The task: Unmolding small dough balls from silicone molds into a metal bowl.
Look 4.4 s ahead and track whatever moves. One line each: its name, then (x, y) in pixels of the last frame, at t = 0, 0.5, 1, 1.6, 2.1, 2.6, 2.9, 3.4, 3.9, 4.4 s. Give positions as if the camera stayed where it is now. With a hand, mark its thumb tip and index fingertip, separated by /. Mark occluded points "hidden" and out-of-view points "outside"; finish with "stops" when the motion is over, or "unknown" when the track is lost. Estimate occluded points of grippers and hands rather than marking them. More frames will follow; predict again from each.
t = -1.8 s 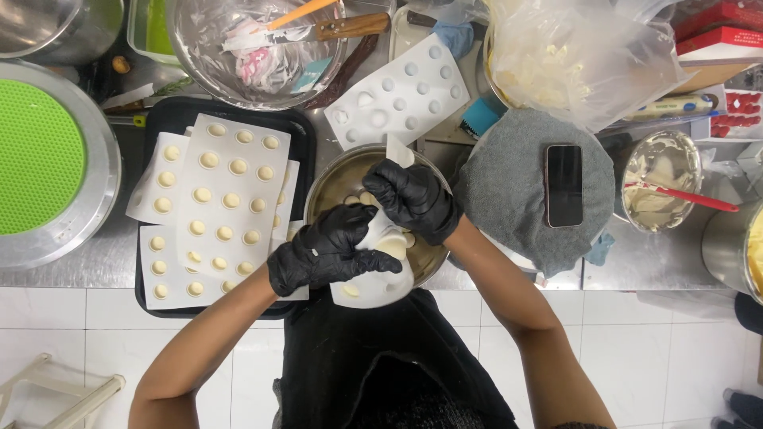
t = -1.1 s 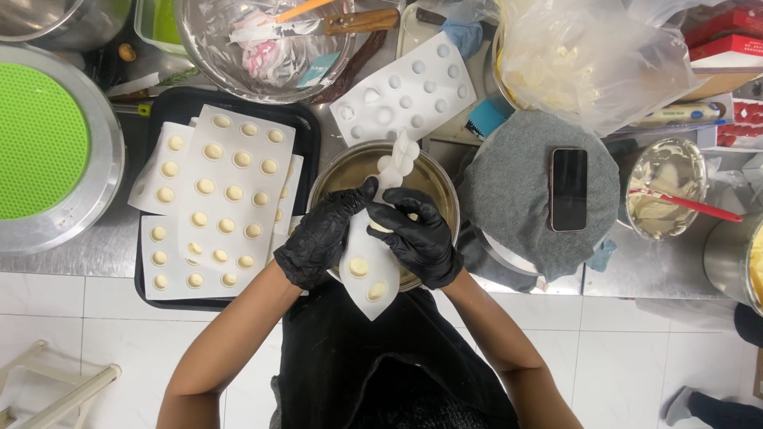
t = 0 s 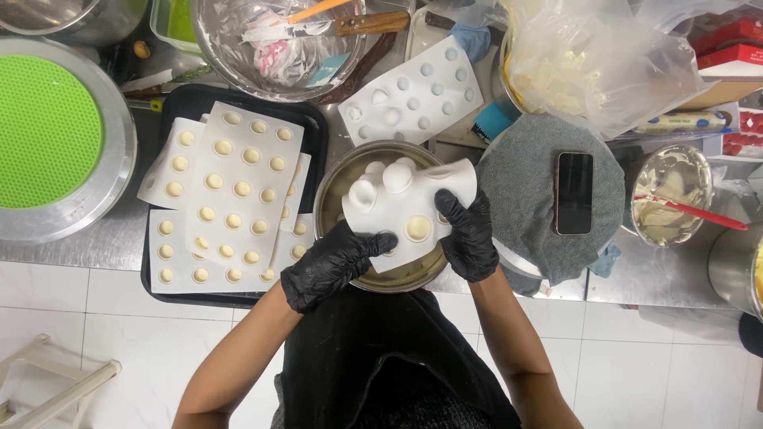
white silicone mold: (405, 209) (413, 208) (386, 214) (368, 197) (379, 207) (377, 197) (385, 199) (369, 195) (367, 189) (412, 193)
left hand: (391, 238)/(400, 224) (383, 243)/(387, 228) (389, 273)/(396, 256) (383, 241)/(374, 250) (338, 204)/(349, 196) (373, 226)/(374, 210) (380, 240)/(375, 209) (374, 217)/(376, 211) (354, 203)/(357, 199) (382, 227)/(379, 174)
right hand: (441, 196)/(440, 176) (449, 201)/(449, 181) (423, 193)/(425, 174) (406, 233)/(416, 186) (431, 229)/(415, 219) (403, 198)/(402, 173) (412, 186)/(414, 170) (397, 210)/(408, 167) (419, 246)/(415, 225) (443, 185)/(436, 164)

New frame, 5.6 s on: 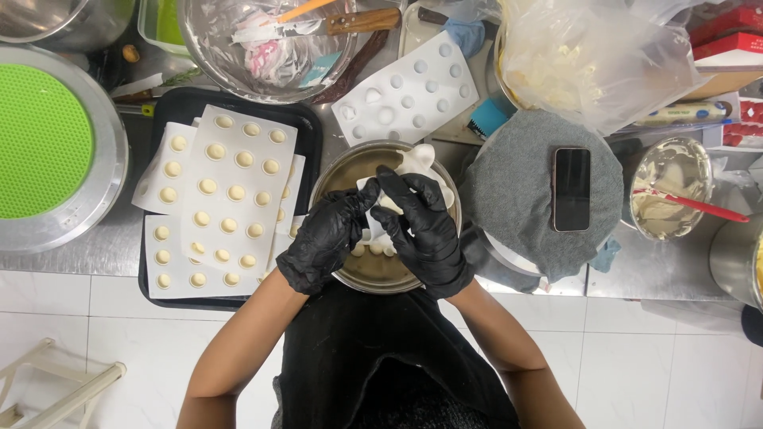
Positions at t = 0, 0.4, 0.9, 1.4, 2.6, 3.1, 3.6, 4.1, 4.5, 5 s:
white silicone mold: (403, 185) (340, 134) (407, 112) (412, 79) (423, 80) stops
white silicone mold: (237, 189) (237, 189) (237, 189) (237, 189) (362, 241) (422, 235) (417, 210) (408, 189) (409, 195) (417, 207)
left hand: (372, 191)/(386, 199) (302, 159)/(317, 148) (315, 124)/(339, 99) (240, 188)/(212, 166) (343, 258)/(350, 200) (409, 243)/(416, 219) (396, 262)/(410, 220) (399, 226)/(391, 174) (403, 208)/(398, 155) (416, 193)/(418, 171)
right hand: (376, 219)/(383, 179) (407, 250)/(398, 226) (477, 118)/(452, 103) (437, 120)/(448, 90) (392, 173)/(384, 163) (408, 176)/(409, 164) (396, 167)/(400, 154) (391, 167)/(395, 145) (395, 156)/(401, 146) (443, 131)/(433, 154)

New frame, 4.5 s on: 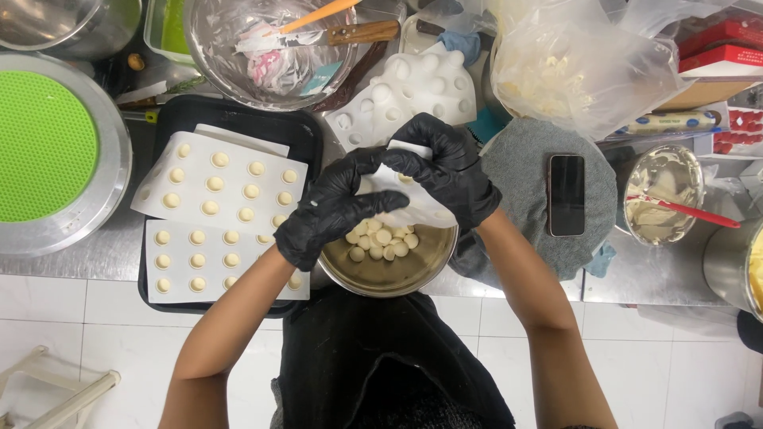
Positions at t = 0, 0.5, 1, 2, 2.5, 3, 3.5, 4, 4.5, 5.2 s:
white silicone mold: (405, 194) (412, 206) (401, 202) (379, 242) (379, 238) (378, 222) (364, 204) (374, 217) (382, 237) (410, 199)
left hand: (400, 209)/(394, 158) (412, 194)/(414, 173) (398, 219)/(399, 197) (410, 251)/(414, 213) (391, 214)/(397, 210) (389, 205)/(388, 203) (388, 202)/(383, 178) (384, 194)/(376, 162) (386, 232)/(389, 200) (385, 253)/(376, 218)
right hand: (392, 158)/(397, 149) (437, 134)/(428, 157) (401, 157)/(413, 160) (391, 180)/(397, 185) (393, 161)/(407, 170) (385, 140)/(402, 159) (374, 145)/(380, 155) (392, 173)/(379, 172) (400, 166)/(393, 175) (395, 155)/(385, 148)

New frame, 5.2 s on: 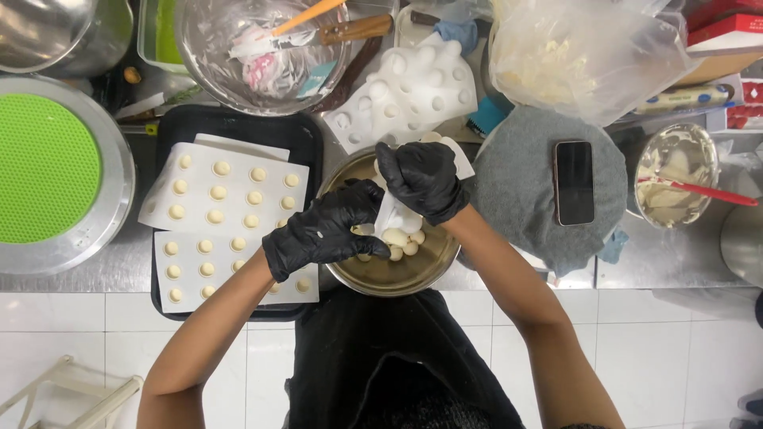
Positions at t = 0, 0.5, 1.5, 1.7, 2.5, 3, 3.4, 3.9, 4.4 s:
white silicone mold: (405, 197) (391, 196) (406, 178) (403, 186) (384, 175) (392, 181) (363, 166) (401, 203) (395, 264)
left hand: (384, 253)/(373, 218) (384, 226)/(385, 189) (409, 209)/(404, 178) (405, 213)/(404, 186) (391, 208)/(385, 178) (387, 212)/(385, 180) (335, 165)/(348, 170) (339, 195)/(289, 140) (418, 231)/(413, 222)
right hand: (386, 154)/(375, 147) (393, 144)/(391, 154) (445, 128)/(431, 115) (447, 125)/(432, 127) (409, 138)/(406, 123) (408, 132)/(403, 116) (417, 136)/(402, 123) (413, 188)/(411, 176) (394, 211)/(387, 189)

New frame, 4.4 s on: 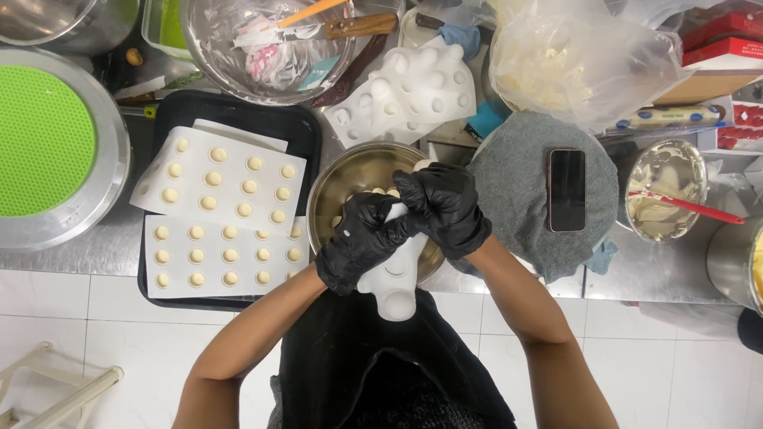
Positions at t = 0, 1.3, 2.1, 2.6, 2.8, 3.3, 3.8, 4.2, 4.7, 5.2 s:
white silicone mold: (396, 256) (360, 205) (393, 195) (377, 203) (371, 180) (376, 190) (373, 205) (371, 175) (374, 186) (370, 194)
left hand: (420, 225)/(416, 217) (328, 200)/(353, 186) (370, 208)/(373, 182) (367, 224)/(373, 207) (362, 219)/(375, 197) (354, 184)/(363, 192) (365, 227)/(356, 189) (372, 213)/(370, 198) (379, 223)/(380, 216) (378, 232)/(377, 212)
right hand: (398, 204)/(393, 181) (422, 229)/(417, 208) (432, 172)/(423, 156) (417, 180)/(432, 141) (372, 226)/(373, 185) (402, 254)/(392, 241) (436, 193)/(412, 185) (397, 194)/(404, 159) (405, 195)/(410, 167) (401, 192)/(401, 166)

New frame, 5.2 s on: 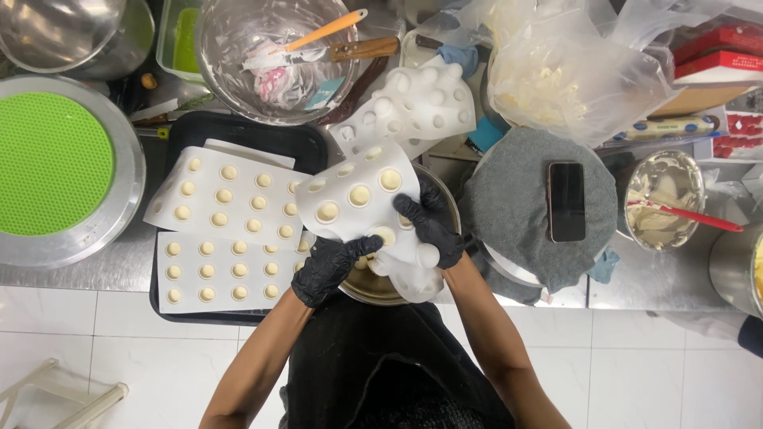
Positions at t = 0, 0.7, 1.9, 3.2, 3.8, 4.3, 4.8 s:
white silicone mold: (370, 209) (344, 207) (390, 271) (376, 195) (376, 220) (403, 214) (390, 216)
left hand: (378, 245)/(377, 225) (368, 215)/(371, 210) (421, 275)/(412, 228) (353, 195)/(360, 205) (331, 181)/(359, 178) (387, 237)/(392, 224) (389, 256)/(394, 236)
right hand: (400, 205)/(399, 180) (385, 238)/(382, 220) (393, 218)/(391, 208) (376, 223)/(382, 210) (408, 215)/(408, 182) (429, 190)/(435, 174) (416, 169)/(420, 165)

